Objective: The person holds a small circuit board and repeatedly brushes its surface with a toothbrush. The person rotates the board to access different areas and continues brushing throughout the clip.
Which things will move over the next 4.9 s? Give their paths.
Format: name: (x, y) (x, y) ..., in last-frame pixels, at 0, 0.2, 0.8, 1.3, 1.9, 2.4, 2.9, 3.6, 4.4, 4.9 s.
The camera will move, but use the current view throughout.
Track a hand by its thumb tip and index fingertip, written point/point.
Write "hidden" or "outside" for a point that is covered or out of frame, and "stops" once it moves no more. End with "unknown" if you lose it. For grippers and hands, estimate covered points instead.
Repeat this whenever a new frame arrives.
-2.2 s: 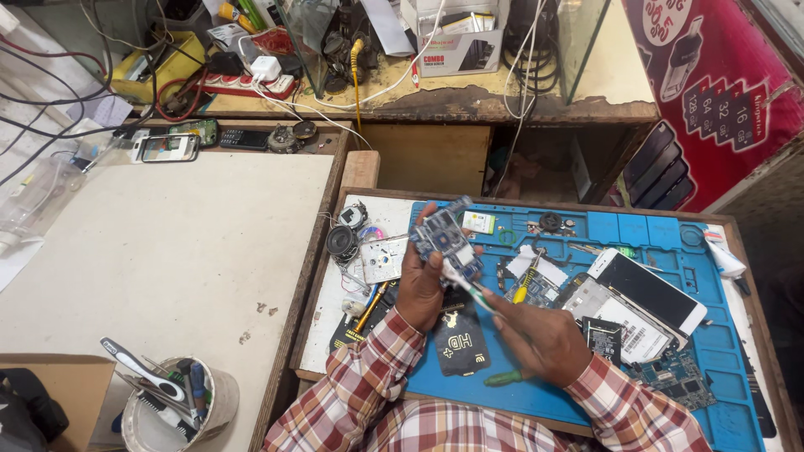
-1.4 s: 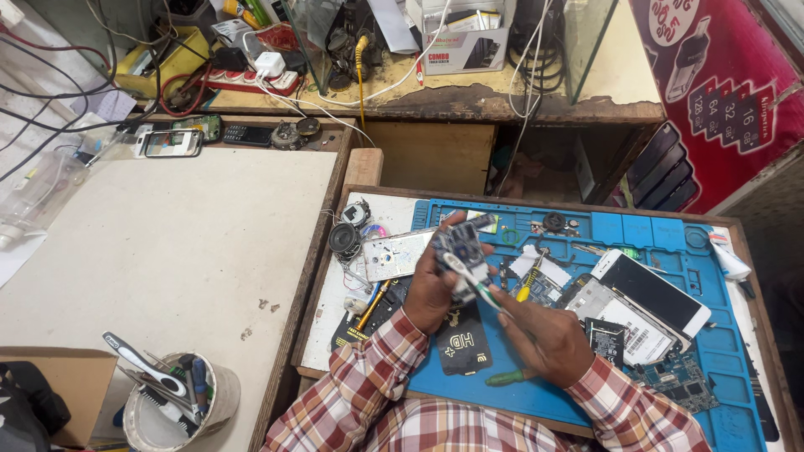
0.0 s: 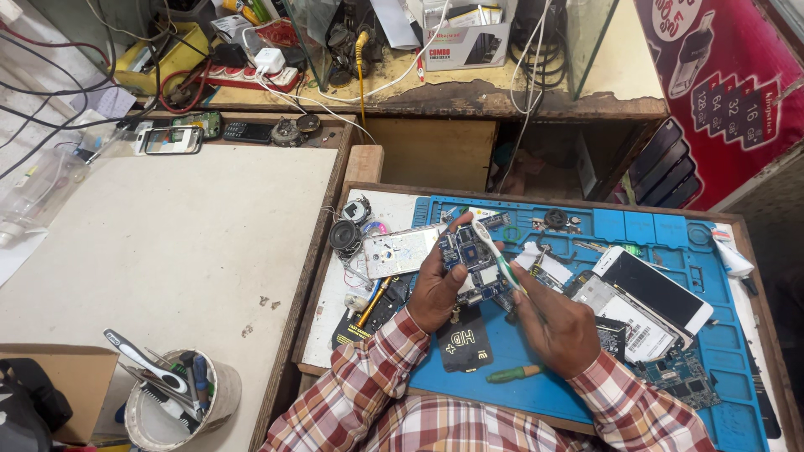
blue phone circuit board: (477, 260) (463, 250) (476, 259) (475, 261) (463, 257) (461, 256) (464, 258) (454, 254) (454, 246) (476, 266)
white and green toothbrush: (505, 267) (500, 270) (505, 266) (504, 268) (530, 252) (526, 253) (519, 259) (530, 254) (482, 298) (489, 288)
left hand: (461, 267)/(469, 216) (454, 256)/(453, 208) (466, 268)/(468, 215) (461, 268)/(469, 216) (427, 256)/(459, 212) (424, 251)/(458, 210) (429, 252)/(461, 211) (411, 240)/(455, 208) (449, 273)/(442, 204) (466, 298)/(483, 231)
right hand: (517, 299)/(516, 262) (512, 302)/(509, 266) (515, 299)/(513, 264) (514, 300)/(511, 267) (538, 280)/(540, 249) (534, 283)/(535, 252) (530, 287)/(530, 254) (538, 285)/(541, 253) (505, 322)/(496, 287) (510, 314)/(502, 280)

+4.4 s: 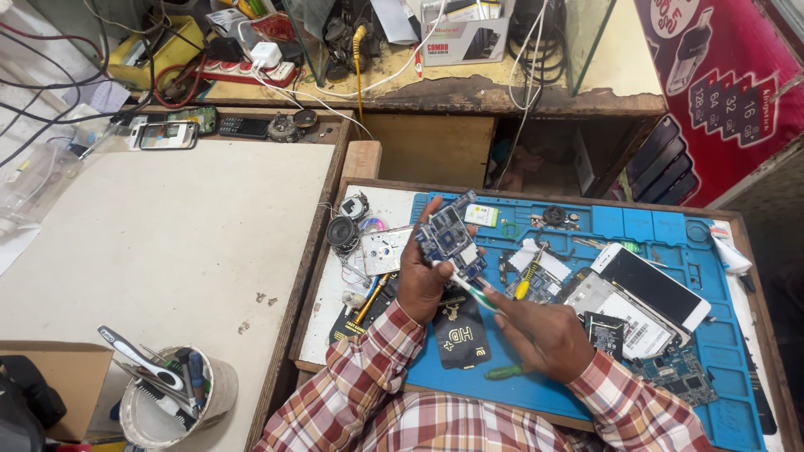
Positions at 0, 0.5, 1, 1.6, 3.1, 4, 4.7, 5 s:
blue phone circuit board: (451, 242) (472, 262) (430, 241) (437, 241) (465, 256) (449, 253) (468, 263) (465, 261)
white and green toothbrush: (479, 295) (486, 285) (476, 291) (487, 273) (482, 286) (482, 287) (489, 278) (488, 275)
left hand: (445, 269)/(438, 201) (463, 295)/(480, 227) (382, 237)/(429, 197) (382, 225)/(429, 196) (436, 264)/(461, 211) (440, 261)/(447, 214) (455, 265)/(459, 203) (443, 251)/(457, 202)

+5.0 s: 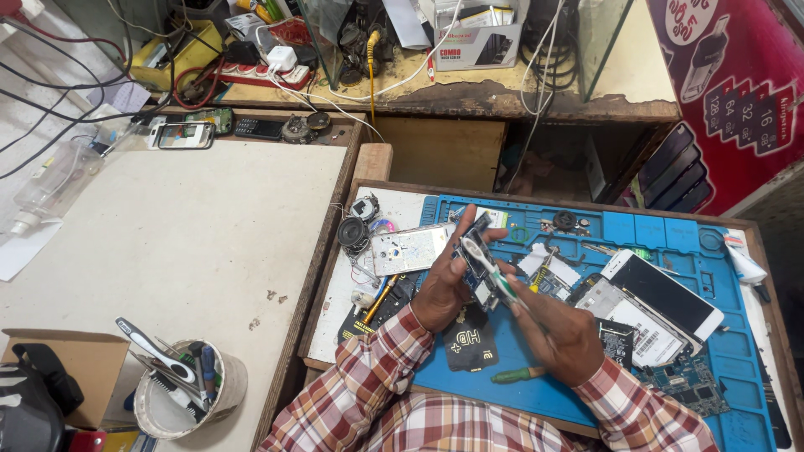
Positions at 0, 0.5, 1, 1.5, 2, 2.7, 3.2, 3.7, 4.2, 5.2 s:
blue phone circuit board: (479, 265) (486, 262) (459, 255) (457, 252) (454, 251) (462, 256) (458, 247) (439, 240) (440, 245) (462, 262)
white and green toothbrush: (501, 280) (523, 265) (545, 249) (526, 262) (543, 255) (528, 258) (514, 271) (484, 294) (470, 305) (501, 280)
left hand: (457, 254)/(471, 206) (451, 239)/(479, 212) (420, 230)/(455, 202) (415, 226)/(462, 209) (414, 226)/(462, 210) (425, 226)/(474, 216) (419, 224)/(452, 214) (398, 221)/(437, 202) (390, 233)/(423, 198) (421, 260)/(462, 211)
right hand: (515, 311)/(510, 275) (533, 292)/(534, 257) (550, 280)/(554, 247) (537, 293)/(538, 259) (550, 285)/(555, 252) (539, 290)/(540, 256) (530, 302)/(526, 268) (513, 319)/(502, 289) (498, 332)/(485, 300) (512, 312)/(504, 284)

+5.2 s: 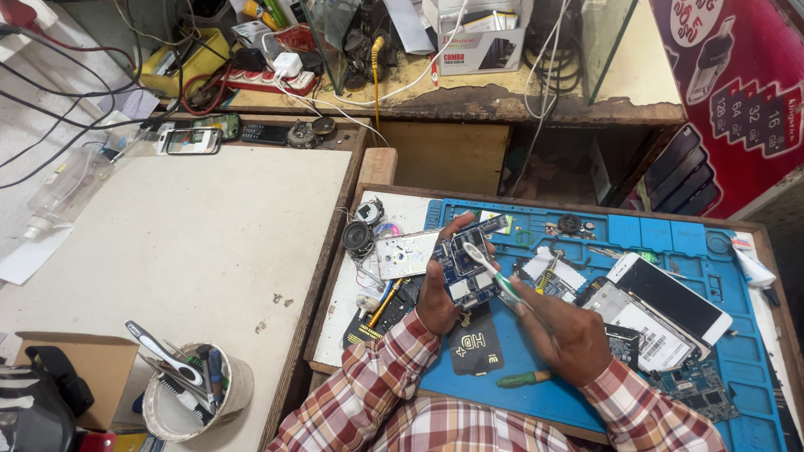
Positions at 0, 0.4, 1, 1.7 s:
white and green toothbrush: (505, 282) (493, 297) (492, 299) (444, 433)
left hand: (425, 263)/(466, 214) (480, 312)/(501, 239) (482, 310)/(484, 231) (486, 289)/(471, 225)
right hand: (516, 315)/(508, 286) (514, 323)/(506, 288) (519, 325)/(511, 297) (530, 379)/(508, 344)

